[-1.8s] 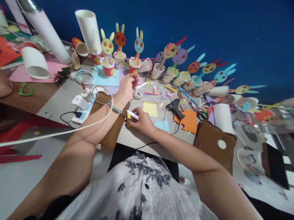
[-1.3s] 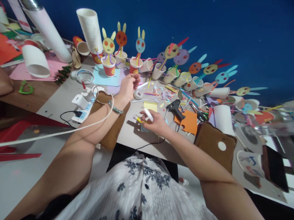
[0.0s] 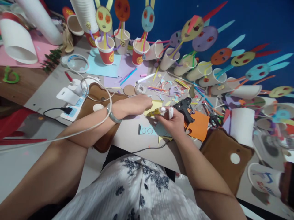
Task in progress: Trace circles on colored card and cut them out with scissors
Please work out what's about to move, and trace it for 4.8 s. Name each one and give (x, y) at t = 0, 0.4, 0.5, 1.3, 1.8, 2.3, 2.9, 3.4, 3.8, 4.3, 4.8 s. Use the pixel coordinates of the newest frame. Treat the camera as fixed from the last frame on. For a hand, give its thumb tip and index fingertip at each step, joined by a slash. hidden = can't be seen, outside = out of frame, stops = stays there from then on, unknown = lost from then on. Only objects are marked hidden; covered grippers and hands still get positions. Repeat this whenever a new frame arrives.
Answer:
white marker pen: (171, 112) (182, 106) (181, 104) (171, 104) (173, 105) (171, 105) (174, 105) (179, 104) (172, 106) (169, 106) (169, 105)
yellow glue stick with white end: (156, 112) (166, 106) (167, 105) (166, 103) (166, 104) (165, 104) (166, 104) (168, 103) (162, 105) stops
yellow card piece: (153, 109) (152, 110) (152, 109) (156, 107) (154, 112) (152, 112) (153, 112) (153, 113) (154, 114) (151, 116) (149, 114)
left hand: (143, 108)/(144, 112) (142, 108)/(142, 111) (140, 108)/(140, 112) (148, 111)/(150, 111) (148, 115)/(144, 117) (148, 120)/(149, 115) (146, 119)/(148, 118) (148, 113)/(144, 116) (146, 114)/(146, 118) (150, 111)/(146, 116) (145, 103)/(152, 103)
right hand: (156, 115)/(159, 113) (165, 107)/(169, 106) (165, 106)/(171, 104) (164, 104)/(170, 102) (163, 105)/(169, 103) (163, 105)/(170, 103) (164, 106)/(169, 103) (166, 104)/(171, 102) (161, 107)/(163, 103) (159, 107)/(160, 104) (159, 107)/(160, 107)

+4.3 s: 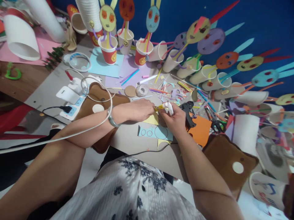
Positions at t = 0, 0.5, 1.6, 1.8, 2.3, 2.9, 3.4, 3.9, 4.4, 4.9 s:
white marker pen: (170, 109) (170, 108) (171, 109) (169, 109) (169, 109) (169, 109) (169, 109) (170, 108) (170, 108) (177, 105)
left hand: (150, 113)/(146, 118) (145, 105)/(153, 105) (142, 114)/(145, 109) (138, 111)/(143, 106) (137, 99)/(139, 102) (131, 113)/(139, 100) (139, 88)/(144, 89) (153, 108)/(160, 106) (161, 109)/(163, 108) (162, 110)/(162, 110)

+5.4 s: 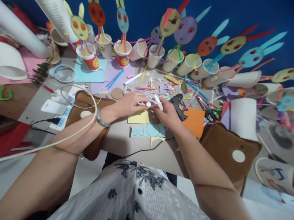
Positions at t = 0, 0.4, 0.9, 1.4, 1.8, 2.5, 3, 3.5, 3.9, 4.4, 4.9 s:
white marker pen: (158, 103) (166, 99) (177, 111) (163, 127) (160, 140) (166, 113) (154, 122) (154, 124) (154, 124) (154, 125) (153, 127)
yellow glue stick with white end: (148, 105) (148, 105) (148, 105) (148, 105) (148, 105) (148, 107) (147, 113) (147, 109) (147, 108) (147, 109) (149, 109)
light blue card with traced circles: (147, 130) (147, 130) (147, 130) (155, 140) (155, 144) stops
left hand: (151, 107)/(150, 107) (150, 108)/(149, 107) (149, 108)/(147, 108) (149, 108)/(147, 108) (148, 107)/(146, 109) (150, 109)/(146, 110) (147, 112)/(148, 112) (147, 110)/(148, 109) stops
right hand: (152, 106)/(151, 101) (155, 102)/(158, 99) (186, 125)/(173, 125) (151, 131)/(144, 130) (150, 137)/(151, 140) (157, 115)/(153, 109) (151, 124)/(145, 120) (152, 124)/(146, 122) (153, 123)/(147, 124) (152, 124)/(148, 128) (152, 126)/(147, 129)

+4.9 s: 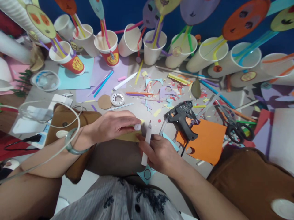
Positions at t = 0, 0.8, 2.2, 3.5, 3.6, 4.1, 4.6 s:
white marker pen: (147, 145) (147, 144) (151, 134) (153, 137) (160, 144) (142, 152) (140, 144)
yellow glue stick with white end: (138, 128) (139, 127) (139, 122) stops
right hand: (145, 145)/(140, 147) (148, 146)/(139, 142) (149, 143)/(143, 139) (145, 140)/(141, 136) (148, 142)/(145, 131) (139, 147)/(134, 149) (141, 141)/(134, 138)

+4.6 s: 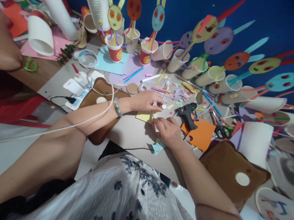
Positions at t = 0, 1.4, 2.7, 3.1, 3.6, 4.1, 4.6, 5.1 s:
white marker pen: (156, 126) (162, 128) (187, 109) (171, 88) (167, 89) stops
right hand: (157, 124)/(151, 121) (159, 123)/(158, 125) (175, 106)/(179, 108) (164, 89)/(167, 97) (152, 93)/(159, 98) (152, 95)/(160, 99) (153, 93)/(160, 98) (153, 94)/(158, 98)

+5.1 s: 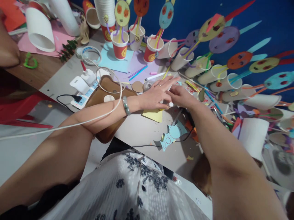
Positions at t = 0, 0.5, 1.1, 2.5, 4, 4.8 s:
white marker pen: (173, 87) (176, 89) (182, 95) (180, 107) (181, 110) (181, 110)
yellow glue stick with white end: (170, 105) (170, 105) (170, 104) (168, 106) (166, 111) (167, 112)
left hand: (166, 107)/(167, 106) (166, 107)/(168, 106) (166, 107)/(167, 105) (162, 108)/(166, 103) (154, 112)/(157, 107) (154, 113)/(157, 107)
right hand: (160, 92)/(164, 96) (167, 92)/(171, 97) (175, 98)/(175, 102) (170, 107)/(171, 104) (168, 112)/(172, 109) (169, 114)/(172, 109)

